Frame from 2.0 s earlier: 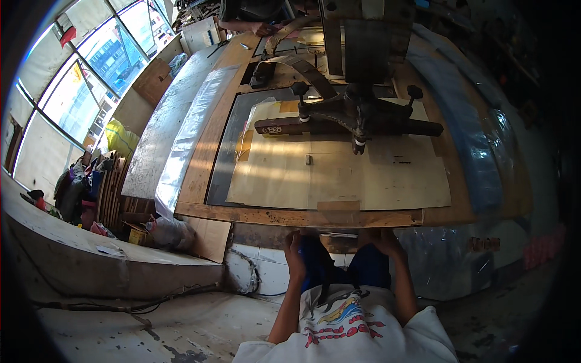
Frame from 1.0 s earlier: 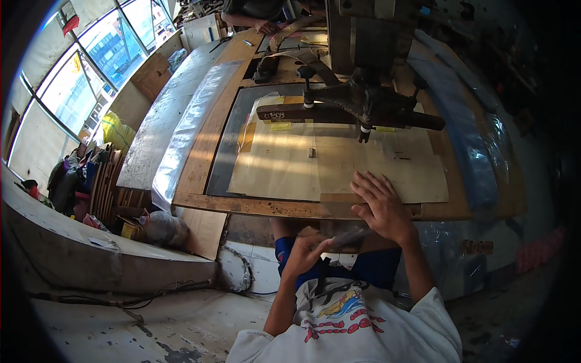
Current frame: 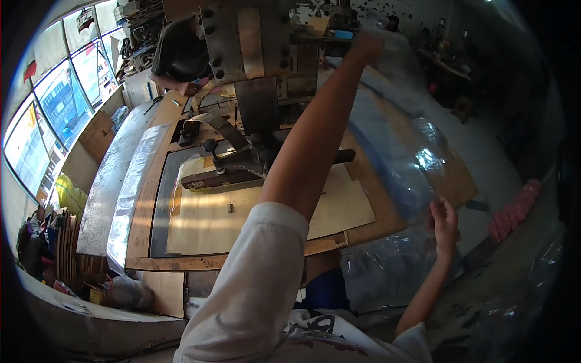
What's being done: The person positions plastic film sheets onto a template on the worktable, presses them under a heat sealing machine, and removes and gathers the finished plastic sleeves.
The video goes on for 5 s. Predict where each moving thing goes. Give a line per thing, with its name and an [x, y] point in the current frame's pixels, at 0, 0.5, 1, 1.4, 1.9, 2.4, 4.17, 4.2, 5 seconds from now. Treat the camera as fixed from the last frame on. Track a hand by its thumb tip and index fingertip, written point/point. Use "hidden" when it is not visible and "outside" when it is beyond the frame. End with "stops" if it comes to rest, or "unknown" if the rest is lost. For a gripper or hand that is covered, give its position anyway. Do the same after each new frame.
clear plastic film sheet: [407, 132] [407, 154] [400, 152] [382, 162] [382, 162] [382, 162] hidden hidden hidden
clear plastic film sheet: hidden hidden [136, 195] [138, 207] [174, 245] [229, 270] [292, 223] [290, 223] [285, 225]
left hand: [394, 42]/[389, 41] [166, 238]/[159, 230] [133, 233]/[131, 235] [139, 228]/[133, 232] [259, 297]/[254, 290] [207, 285]/[211, 262] [284, 267]/[282, 264] [283, 267]/[280, 264] [263, 269]/[272, 266]
right hand: [432, 200]/[431, 196] [437, 174]/[438, 169] [432, 172]/[434, 166] [276, 246]/[276, 240] [228, 282]/[217, 272] [305, 297]/[293, 290] [274, 230]/[274, 205] [272, 229]/[272, 204] [265, 220]/[266, 198]

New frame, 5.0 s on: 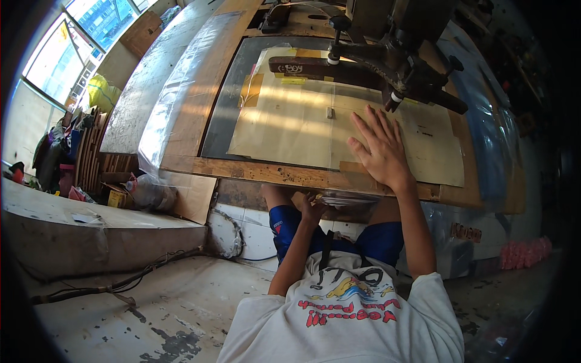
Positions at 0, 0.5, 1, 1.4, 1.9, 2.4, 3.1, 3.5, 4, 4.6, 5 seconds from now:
clear plastic film sheet: [354, 150] [353, 150] [358, 151] [366, 151] [358, 132] [360, 125] [360, 122] [361, 122] [361, 124] [359, 137] [357, 125]
left hand: [308, 191]/[317, 190] [309, 191]/[317, 190] [310, 192]/[318, 190] [302, 195]/[300, 192] [275, 139]/[244, 146] [326, 72]/[338, 64] [329, 69]/[342, 62] [330, 68]/[343, 58] [329, 65]/[341, 56] [322, 65]/[324, 62] [325, 65]/[337, 56]
right hand: [352, 139]/[357, 112] [359, 144]/[363, 120] [367, 148]/[368, 125] [363, 164]/[364, 137] [361, 162]/[361, 138] [368, 167]/[369, 151] [370, 160]/[370, 143] [374, 159]/[372, 142] [370, 157]/[371, 140] unknown

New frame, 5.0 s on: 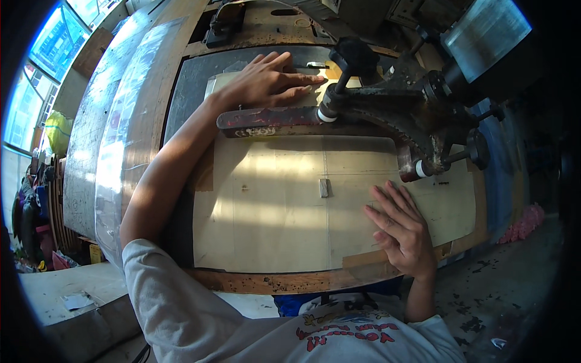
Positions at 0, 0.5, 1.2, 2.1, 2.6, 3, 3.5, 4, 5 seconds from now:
clear plastic film sheet: [356, 189] [356, 188] [358, 187] [365, 227] [349, 203] [340, 199] [343, 195] [342, 193] [345, 201]
left hand: [303, 93]/[319, 75] [295, 90]/[303, 74] [296, 83]/[297, 74] [260, 331]/[266, 316] [324, 253]/[326, 244] [306, 221]/[307, 209] [319, 233]/[325, 228] [319, 232]/[327, 227] [286, 248]/[293, 232]
right hand: [368, 238]/[366, 207] [370, 235]/[369, 205] [376, 232]/[373, 215] [408, 252]/[404, 243] [405, 252]/[402, 245] [401, 253]/[398, 246] [400, 257]/[399, 249] [402, 258]/[399, 251] [405, 260]/[401, 251]

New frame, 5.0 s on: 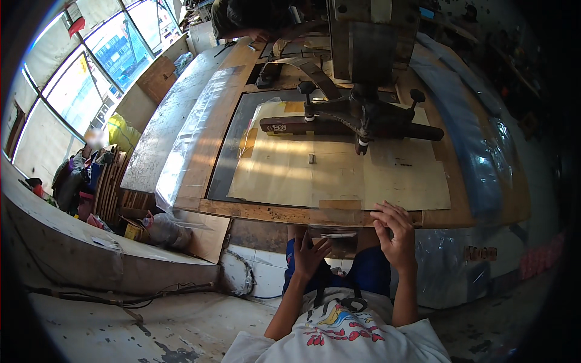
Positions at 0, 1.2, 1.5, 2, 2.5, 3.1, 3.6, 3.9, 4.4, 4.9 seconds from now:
clear plastic film sheet: [340, 189] [345, 203] [372, 225] [413, 234] [479, 203] [486, 148] [478, 167] [467, 150] [459, 142] [456, 139]
left hand: [297, 234]/[307, 229] [343, 247]/[345, 239] [357, 240]/[364, 225] [392, 234]/[403, 231] [497, 172]/[496, 167] [491, 80]/[467, 58] [469, 122]/[447, 103] [456, 122]/[442, 100] [457, 109]/[434, 94] [457, 113]/[436, 95]
right hand: [376, 220]/[373, 213] [353, 200]/[360, 174] [372, 219]/[376, 207] [428, 206]/[428, 212] [460, 236]/[466, 195] [503, 180]/[502, 178] [496, 165]/[497, 164] [481, 125]/[481, 118] [459, 104]/[471, 98] [457, 102]/[470, 103]

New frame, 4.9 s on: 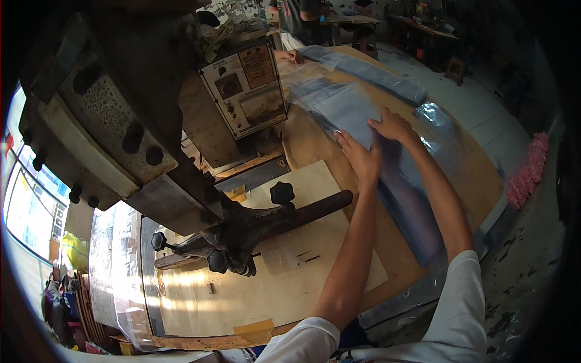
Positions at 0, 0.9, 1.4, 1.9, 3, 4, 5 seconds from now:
clear plastic film sheet: [383, 159] [417, 191] [429, 206] [418, 193] [422, 200] [379, 208] [379, 208]
left hand: [371, 137]/[338, 127] [388, 153]/[356, 138] [424, 212]/[393, 190] [423, 200]/[383, 184] [424, 201]/[387, 182] [212, 351]/[209, 343] [229, 362]/[214, 345]
right hand: [369, 118]/[386, 107] [456, 209]/[457, 198] [462, 215]/[462, 202] [445, 201]/[446, 191] [474, 222]/[462, 211] [461, 267]/[467, 256] outside/[243, 351]

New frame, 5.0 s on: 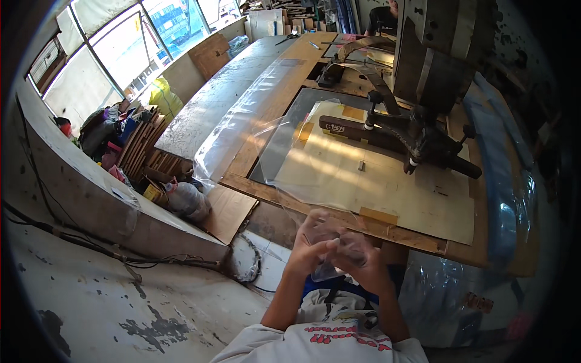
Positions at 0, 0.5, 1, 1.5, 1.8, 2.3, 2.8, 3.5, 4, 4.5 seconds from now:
clear plastic film sheet: [295, 186] [366, 227] [391, 247] [390, 217] [383, 207] [379, 205] [386, 204] [380, 216] [378, 187] [384, 178]
left hand: [328, 238]/[326, 213] [362, 217]/[355, 170] [370, 288]/[388, 266] [359, 258]/[362, 252] [349, 241]/[351, 231] [346, 246]/[346, 239] [350, 246]/[350, 240] [337, 253]/[336, 254] [329, 90]/[330, 88] [364, 124]/[381, 112]
right hand: [336, 260]/[342, 236] [384, 292]/[387, 274] [418, 231]/[430, 216] [393, 202]/[397, 185] [385, 201]/[393, 182] [374, 194]/[386, 172] [368, 197]/[382, 171] unknown

